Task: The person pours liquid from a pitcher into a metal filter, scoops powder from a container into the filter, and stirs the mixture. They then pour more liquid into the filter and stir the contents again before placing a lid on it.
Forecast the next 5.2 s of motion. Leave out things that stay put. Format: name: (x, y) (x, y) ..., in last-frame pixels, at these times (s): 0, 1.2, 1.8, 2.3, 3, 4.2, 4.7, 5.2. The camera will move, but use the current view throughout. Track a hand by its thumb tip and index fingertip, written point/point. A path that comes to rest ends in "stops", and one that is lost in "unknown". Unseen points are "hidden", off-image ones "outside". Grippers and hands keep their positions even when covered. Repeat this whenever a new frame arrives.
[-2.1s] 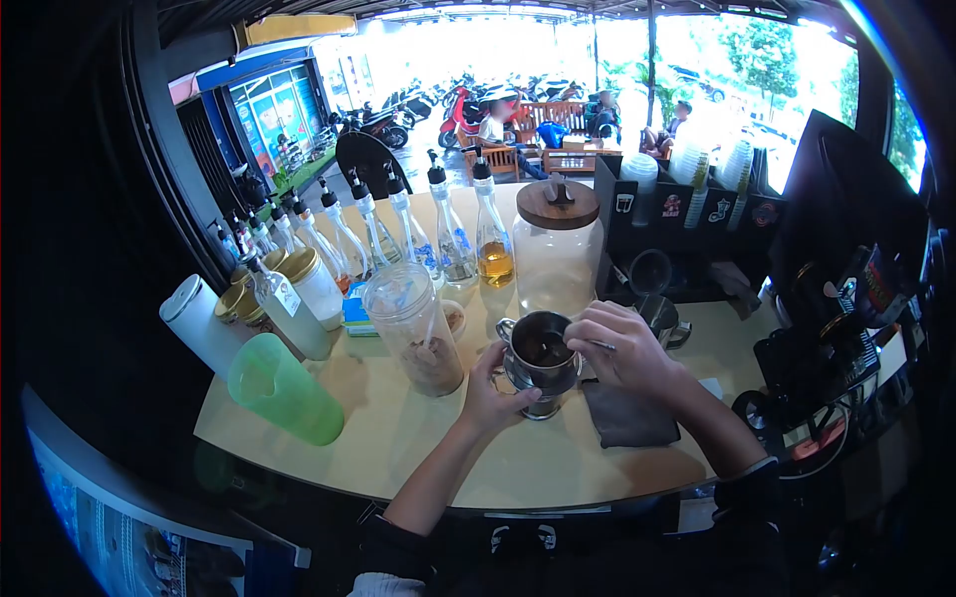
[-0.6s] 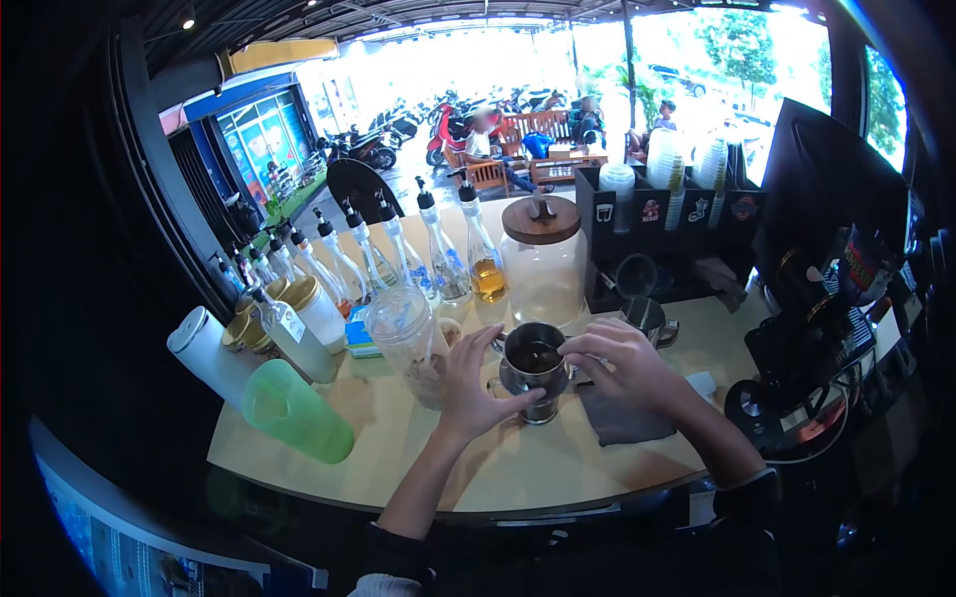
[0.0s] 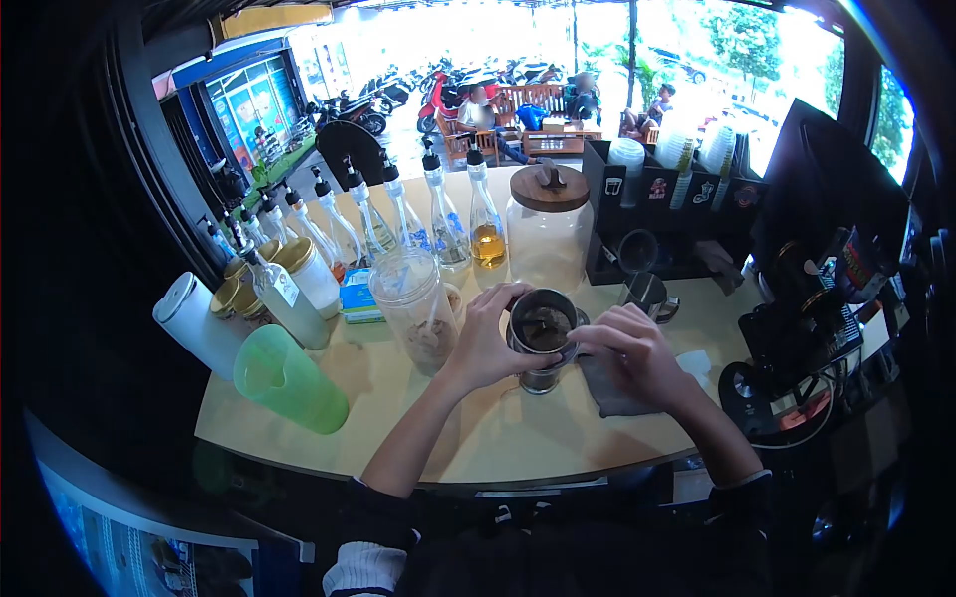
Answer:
metal coffee drip filter: (542, 330) (551, 315) stops
metal spoon: (574, 340) (601, 311) (610, 303) (601, 307) (599, 298) (595, 311) (599, 308) (601, 301)
left hand: (554, 354)/(532, 290) (546, 350)/(564, 269) (541, 344)/(561, 271) (547, 347)/(563, 271) (546, 349)/(569, 277) (567, 340)/(544, 267) (554, 352)/(528, 253) (551, 353)/(535, 255)
right hand: (585, 345)/(578, 331) (611, 322)/(597, 314) (619, 306)/(601, 302) (607, 309)/(593, 307) (607, 293)/(594, 294) (603, 304)/(591, 304) (609, 301)/(594, 299) (605, 293)/(597, 295)

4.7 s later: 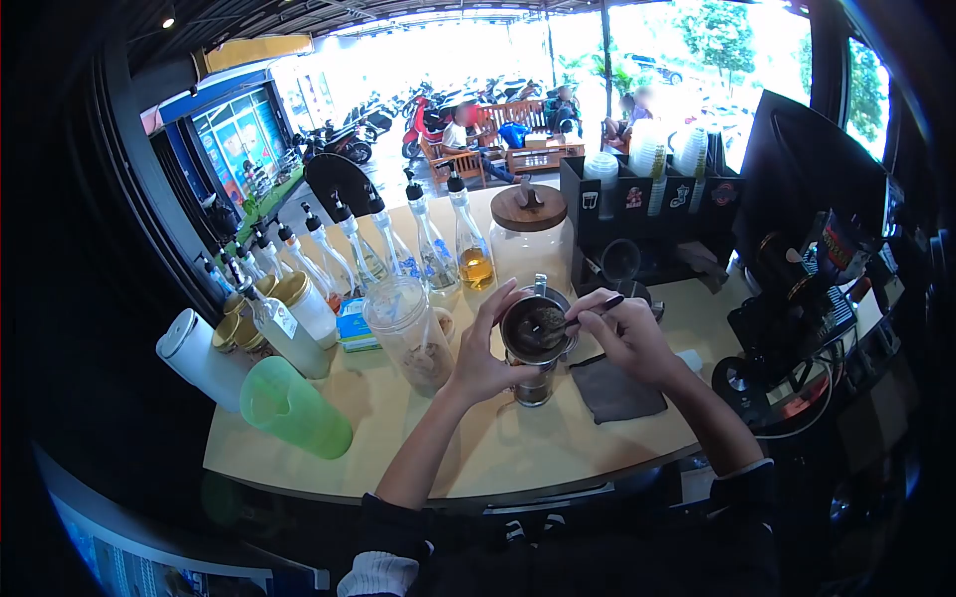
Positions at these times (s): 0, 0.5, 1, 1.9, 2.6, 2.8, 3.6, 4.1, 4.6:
metal spoon: (577, 319) (579, 312) (579, 300) (572, 308) (572, 298) (575, 299) (576, 305) (572, 296) (579, 302)
right hand: (585, 311)/(572, 311) (582, 305)/(574, 307) (583, 290)/(574, 294) (575, 299)/(566, 300) (569, 294)/(564, 292) (572, 294)/(570, 296) (572, 300)/(567, 302) (575, 282)/(567, 288) (575, 293)/(568, 295)

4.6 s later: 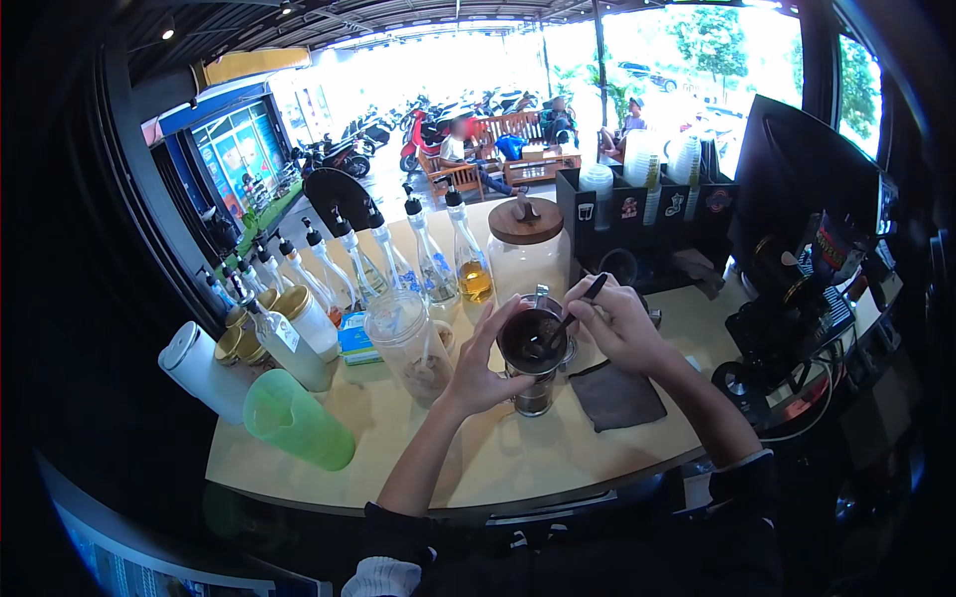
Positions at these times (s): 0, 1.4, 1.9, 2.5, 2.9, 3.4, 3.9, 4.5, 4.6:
metal spoon: (575, 312) (577, 313) (561, 345) (508, 332) (488, 334) stops
small steel pitcher: hidden hidden (634, 320) (634, 320) (635, 324) (609, 297) (573, 298) (563, 297) (564, 298)
left hand: (535, 373)/(515, 290) (546, 368)/(494, 288) (555, 364)/(536, 313) (517, 334)/(518, 324) (496, 325)/(488, 316) (494, 317)/(488, 308) stops
right hand: (572, 303)/(565, 306) (585, 300)/(581, 303) (558, 351)/(561, 338) (651, 309)/(651, 310) (652, 305)/(653, 316) (629, 277)/(638, 283) (587, 271)/(607, 273) (571, 271)/(588, 267) (572, 272)/(588, 269)

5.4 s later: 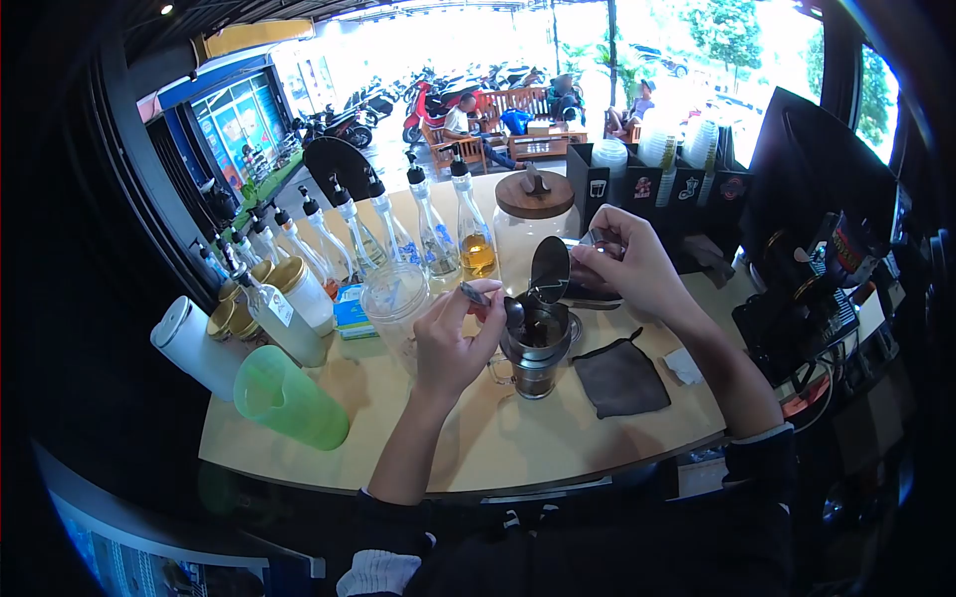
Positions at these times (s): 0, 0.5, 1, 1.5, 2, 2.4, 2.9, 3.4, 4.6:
metal spoon: (491, 303) (492, 305) (491, 309) (492, 310) (492, 310) (494, 311) (494, 312) (496, 310) (522, 318)
small steel pitcher: (575, 273) (590, 269) (592, 271) (573, 271) (589, 276) (589, 268) (579, 267) (607, 274) (663, 323)
left hand: (499, 293)/(493, 282) (498, 296)/(494, 283) (496, 300)/(493, 287) (498, 301)/(495, 287) (499, 301)/(495, 286) (499, 303)/(496, 289) (504, 303)/(496, 291) (502, 301)/(498, 292) (523, 321)/(528, 306)
right hand: (573, 249)/(593, 245) (593, 241)/(611, 242) (601, 242)/(620, 241) (575, 246)/(596, 243) (592, 250)/(610, 248) (591, 240)/(615, 240) (575, 241)/(597, 240) (611, 241)/(632, 244) (641, 294)/(649, 280)

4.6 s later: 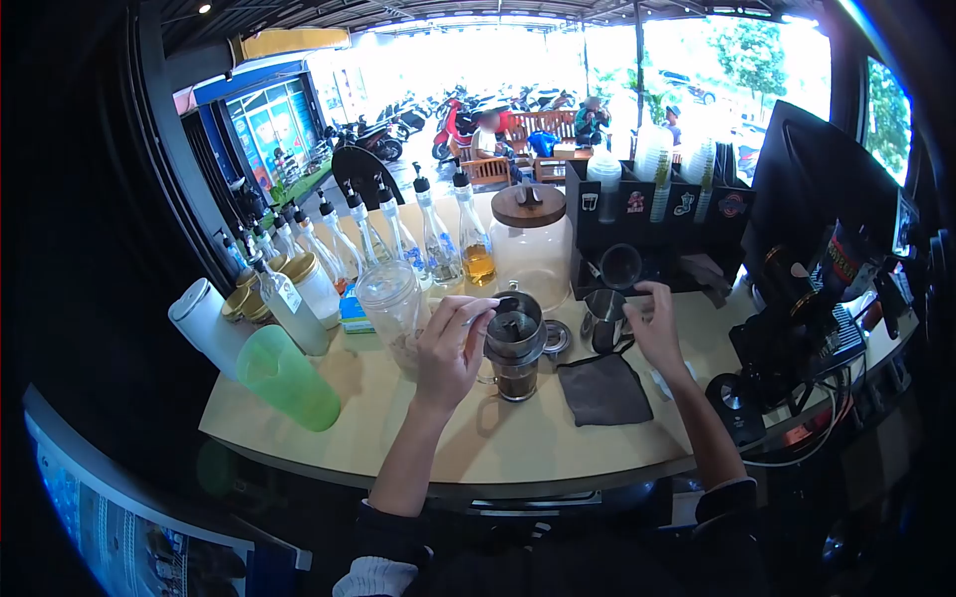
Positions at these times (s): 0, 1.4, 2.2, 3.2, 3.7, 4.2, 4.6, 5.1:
metal coffee drip filter: (514, 328) (506, 320) (513, 318) (518, 321) (520, 322) (517, 320) (507, 309) (503, 311)
metal spoon: (487, 309) (544, 322) (550, 293) (558, 286) (558, 287) (561, 292) (619, 265) (592, 360)
left hand: (488, 312)/(492, 297) (519, 346)/(493, 291) (519, 346)/(503, 282) (523, 356)/(516, 284) (527, 354)/(514, 288) (522, 354)/(509, 285) (522, 336)/(491, 274) (521, 333)/(488, 282)
right hand: (626, 304)/(636, 291) (552, 320)/(541, 314) (559, 287)/(544, 286) (560, 272)/(553, 281) (562, 274)/(552, 285) (569, 267)/(557, 280) (666, 245)/(649, 247) (586, 358)/(582, 351)

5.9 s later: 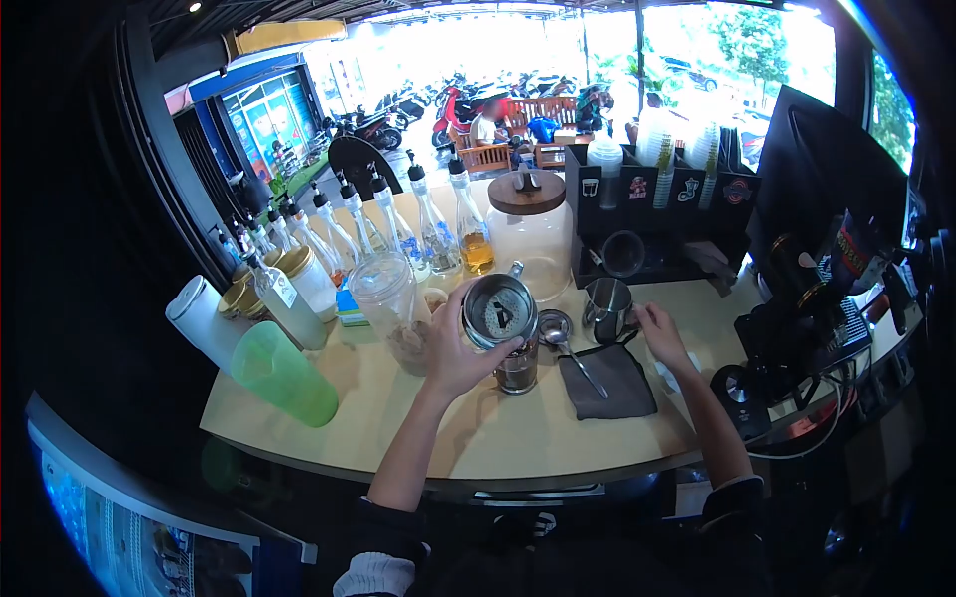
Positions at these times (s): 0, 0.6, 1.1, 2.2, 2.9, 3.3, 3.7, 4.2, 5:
small steel pitcher: (606, 310) (580, 261) (499, 238) (463, 219) (437, 221) (436, 222) (433, 216) (456, 222) (594, 261)
left hand: (518, 335)/(480, 280) (514, 336)/(479, 273) (523, 344)/(491, 277) (523, 337)/(494, 270) (520, 335)/(488, 268) (521, 336)/(490, 271) (517, 337)/(491, 275) (510, 335)/(486, 269) (512, 326)/(484, 260)
right hand: (638, 304)/(636, 309) (636, 244)/(641, 261) (583, 218)/(602, 228) (546, 221)/(582, 222) (525, 222)/(559, 218) (523, 218)/(553, 216) (531, 212)/(567, 211) (543, 217)/(579, 218) (636, 237)/(649, 248)

